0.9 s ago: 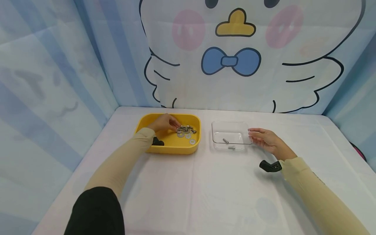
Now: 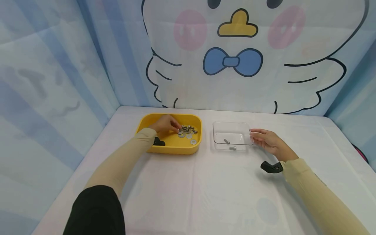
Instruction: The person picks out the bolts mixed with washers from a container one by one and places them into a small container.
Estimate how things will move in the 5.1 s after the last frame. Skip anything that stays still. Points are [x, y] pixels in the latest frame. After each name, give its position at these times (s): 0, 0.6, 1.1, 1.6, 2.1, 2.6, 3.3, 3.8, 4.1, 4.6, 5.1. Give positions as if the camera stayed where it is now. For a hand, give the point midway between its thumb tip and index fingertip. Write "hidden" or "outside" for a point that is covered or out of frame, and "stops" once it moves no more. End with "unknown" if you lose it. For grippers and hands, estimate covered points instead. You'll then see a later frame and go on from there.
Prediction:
long thin silver bolt: hidden [181, 131] [182, 130] [182, 129] [184, 127] [183, 124] [187, 116] [189, 112] [191, 111] [197, 112] [203, 112]
left hand: [181, 130] [181, 130] [181, 130] [183, 128] [183, 126] [181, 123] [184, 116] [186, 111] [189, 111] [194, 111] [199, 112]

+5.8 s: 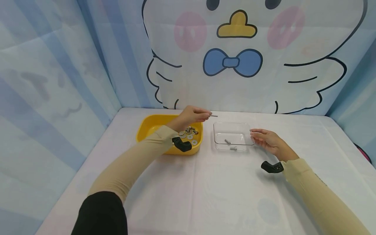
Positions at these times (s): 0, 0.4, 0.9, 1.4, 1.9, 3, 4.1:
long thin silver bolt: [214, 116] [218, 120] [221, 124] [221, 129] [220, 139] stops
left hand: [211, 115] [216, 118] [220, 120] [224, 123] [226, 124] [216, 117] [192, 120]

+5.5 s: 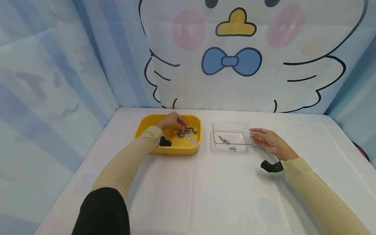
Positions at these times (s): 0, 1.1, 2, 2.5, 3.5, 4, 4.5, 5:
silver hex-head bolt: hidden hidden hidden [186, 132] [186, 130] [188, 125] [189, 119] [194, 119]
left hand: [187, 128] [187, 131] [187, 132] [187, 132] [188, 132] [188, 126] [190, 121] [194, 121]

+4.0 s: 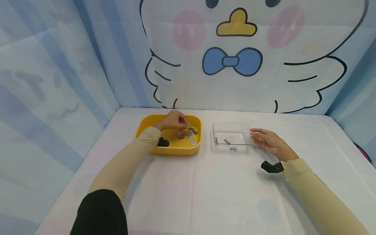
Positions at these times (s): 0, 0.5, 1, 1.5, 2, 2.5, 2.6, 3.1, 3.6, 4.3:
silver hex-head bolt: [188, 125] [190, 119] [194, 119] [203, 118] [215, 118] [225, 120] [227, 120] [231, 125] [234, 129] [231, 136]
left hand: [188, 126] [190, 121] [195, 121] [203, 120] [214, 119] [224, 122] [225, 122] [230, 126] [233, 130] [235, 132]

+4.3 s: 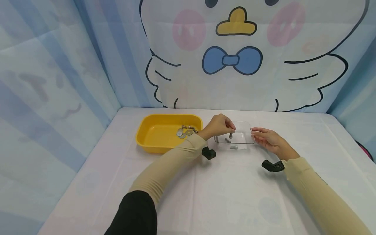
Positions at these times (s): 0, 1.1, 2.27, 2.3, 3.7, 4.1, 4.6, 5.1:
silver hex-head bolt: [231, 135] [232, 145] stops
left hand: [235, 131] [230, 125] [208, 109] [207, 109] [188, 122] [187, 125] [186, 127] [187, 131]

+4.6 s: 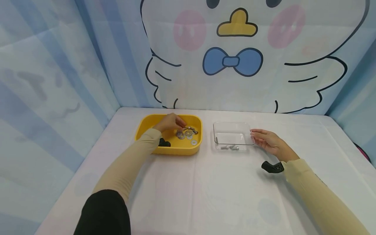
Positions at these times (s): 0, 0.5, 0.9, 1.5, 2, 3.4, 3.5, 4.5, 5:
short silver bolt: [184, 128] [184, 131] [184, 132] [183, 131] [183, 132] [185, 121] [187, 121] [201, 119] [214, 122]
left hand: [186, 128] [186, 131] [185, 132] [185, 131] [184, 132] [187, 121] [189, 121] [201, 120] [214, 124]

